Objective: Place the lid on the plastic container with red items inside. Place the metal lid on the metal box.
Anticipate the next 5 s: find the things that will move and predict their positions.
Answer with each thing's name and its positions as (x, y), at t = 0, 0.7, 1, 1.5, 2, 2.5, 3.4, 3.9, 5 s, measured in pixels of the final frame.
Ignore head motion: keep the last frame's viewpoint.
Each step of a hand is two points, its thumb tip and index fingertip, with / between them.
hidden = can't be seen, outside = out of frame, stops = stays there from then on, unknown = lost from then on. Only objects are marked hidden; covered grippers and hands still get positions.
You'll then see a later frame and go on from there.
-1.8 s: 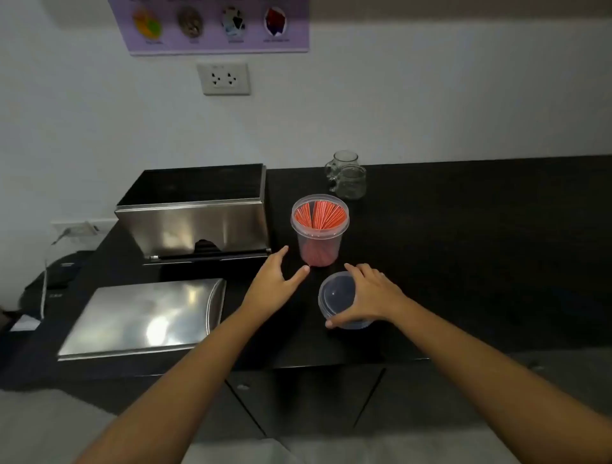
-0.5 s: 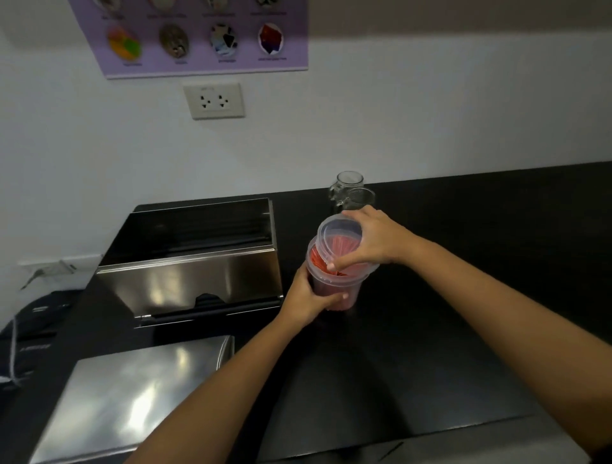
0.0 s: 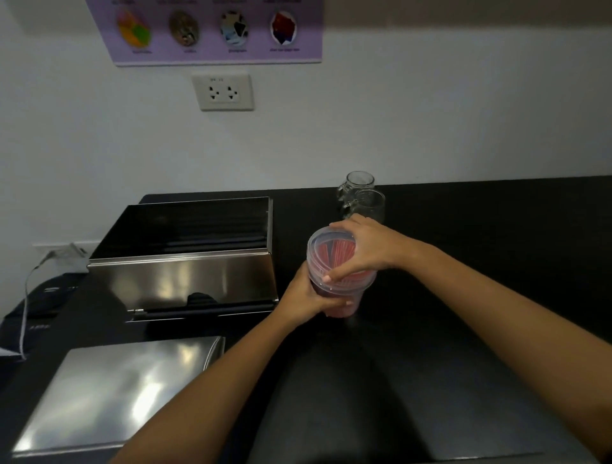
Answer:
round clear plastic lid: (340, 257) (344, 262) (345, 262) (347, 260) (346, 261) (346, 261) (343, 258) (345, 259) (358, 257)
left hand: (352, 303)/(329, 253) (353, 304)/(326, 258) (356, 305)/(329, 259) (355, 306)/(325, 259) (354, 305)/(325, 259) (356, 306)/(326, 260) (354, 308)/(338, 262) (339, 337)/(305, 283) (68, 383)/(85, 358)
right hand: (324, 278)/(327, 224) (329, 290)/(328, 232) (316, 278)/(339, 227) (343, 288)/(330, 234) (333, 282)/(332, 227) (339, 290)/(329, 229) (331, 288)/(339, 229) (332, 284)/(346, 224) (170, 345)/(183, 336)

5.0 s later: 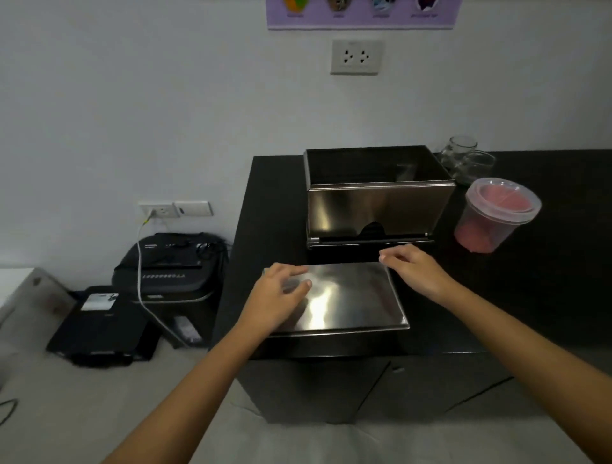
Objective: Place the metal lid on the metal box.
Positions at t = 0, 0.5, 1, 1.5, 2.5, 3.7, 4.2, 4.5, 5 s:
rectangular stainless steel lid: (338, 298) (333, 297) (329, 296) (328, 290) (339, 213) (373, 155) (377, 162) (377, 163) (374, 167)
left hand: (310, 279)/(310, 264) (279, 297)/(257, 283) (283, 292)/(266, 286) (280, 292)/(259, 286) (276, 217)/(254, 196) (319, 151)/(299, 152) (311, 154)/(304, 154) (312, 153)/(309, 165) (316, 154)/(308, 153)
right hand: (379, 256)/(375, 254) (376, 279)/(385, 263) (374, 283)/(391, 273) (373, 277)/(385, 267) (403, 204)/(424, 183) (423, 133)/(422, 133) (426, 140)/(437, 131) (426, 144)/(438, 135) (424, 150)/(435, 142)

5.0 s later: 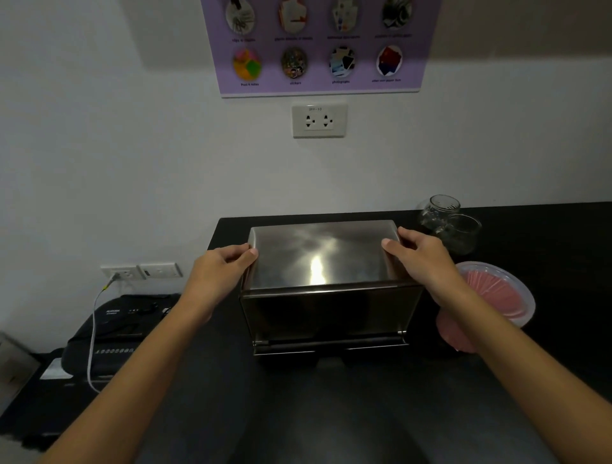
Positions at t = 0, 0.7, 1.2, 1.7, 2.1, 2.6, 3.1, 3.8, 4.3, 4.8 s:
rectangular stainless steel lid: (327, 255) (327, 256) (327, 257) (329, 258) (330, 258) (330, 257) (326, 258) (317, 244) (306, 220) (300, 198)
stainless steel dispenser box: (331, 308) (331, 308) (331, 308) (331, 308) (331, 308) (331, 308) (330, 308) (321, 292) (308, 263) (302, 235)
left hand: (254, 245)/(250, 240) (250, 234)/(260, 240) (247, 240)/(257, 239) (238, 281)/(249, 268) (241, 281)/(249, 266) (242, 280)/(250, 267) (284, 328)/(261, 281) (278, 313)/(255, 271) (270, 286)/(253, 253) (270, 253)/(252, 225)
right hand: (383, 237)/(399, 223) (394, 220)/(386, 220) (398, 227)/(390, 220) (420, 275)/(405, 255) (420, 283)/(404, 256) (413, 267)/(404, 250) (374, 325)/(390, 281) (368, 309)/(383, 277) (351, 282)/(366, 255) (340, 252)/(357, 229)

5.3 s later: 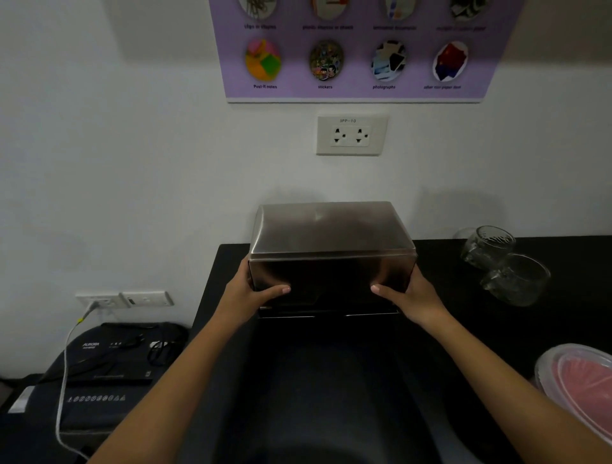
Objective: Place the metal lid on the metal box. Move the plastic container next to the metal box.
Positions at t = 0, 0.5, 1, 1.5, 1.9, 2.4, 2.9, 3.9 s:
round clear plastic lid: (587, 388) (587, 388) (587, 388) (587, 388) (587, 388) (587, 388) (587, 388) (529, 359)
clear plastic container of red sticks: (569, 402) (569, 402) (569, 402) (569, 402) (569, 402) (569, 402) (569, 402) (516, 389)
rectangular stainless steel lid: (330, 229) (327, 216) (328, 211) stops
stainless steel dispenser box: (331, 272) (327, 257) (328, 252) (329, 249) (329, 251) (324, 251) stops
left hand: (288, 290)/(265, 253) (288, 274)/(271, 243) (290, 266)/(271, 236) (291, 265)/(271, 237) (289, 265)/(273, 245) (291, 325)/(290, 308) (436, 380)/(439, 357) (575, 430)/(544, 359)
right hand: (369, 285)/(390, 255) (364, 273)/(379, 247) (364, 265)/(380, 242) (365, 263)/(381, 240) (373, 264)/(391, 242) (433, 325)/(442, 294) outside (578, 450)/(556, 374)

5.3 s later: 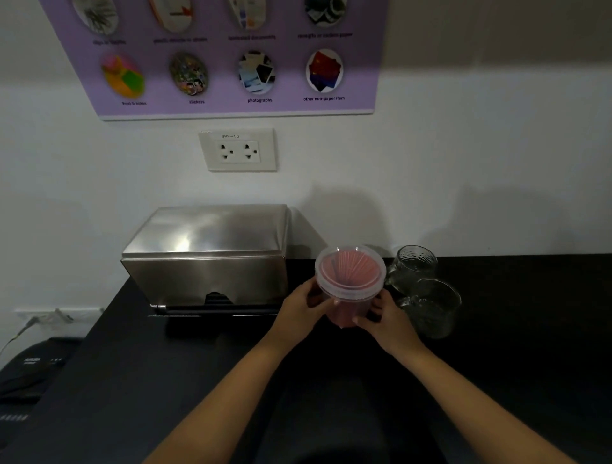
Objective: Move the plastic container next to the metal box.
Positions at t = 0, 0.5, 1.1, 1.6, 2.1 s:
round clear plastic lid: (350, 269) (346, 256) (343, 247) (343, 249) (345, 254)
clear plastic container of red sticks: (349, 294) (345, 280) (342, 271) (342, 272) (344, 278)
left hand: (339, 301)/(332, 274) (334, 283)/(322, 260) (332, 272)/(320, 251) (331, 277)/(319, 255) (335, 286)/(321, 262)
right hand: (351, 320)/(365, 285) (347, 303)/(360, 271) (345, 293)/(359, 262) (344, 294)/(359, 263) (347, 300)/(359, 270)

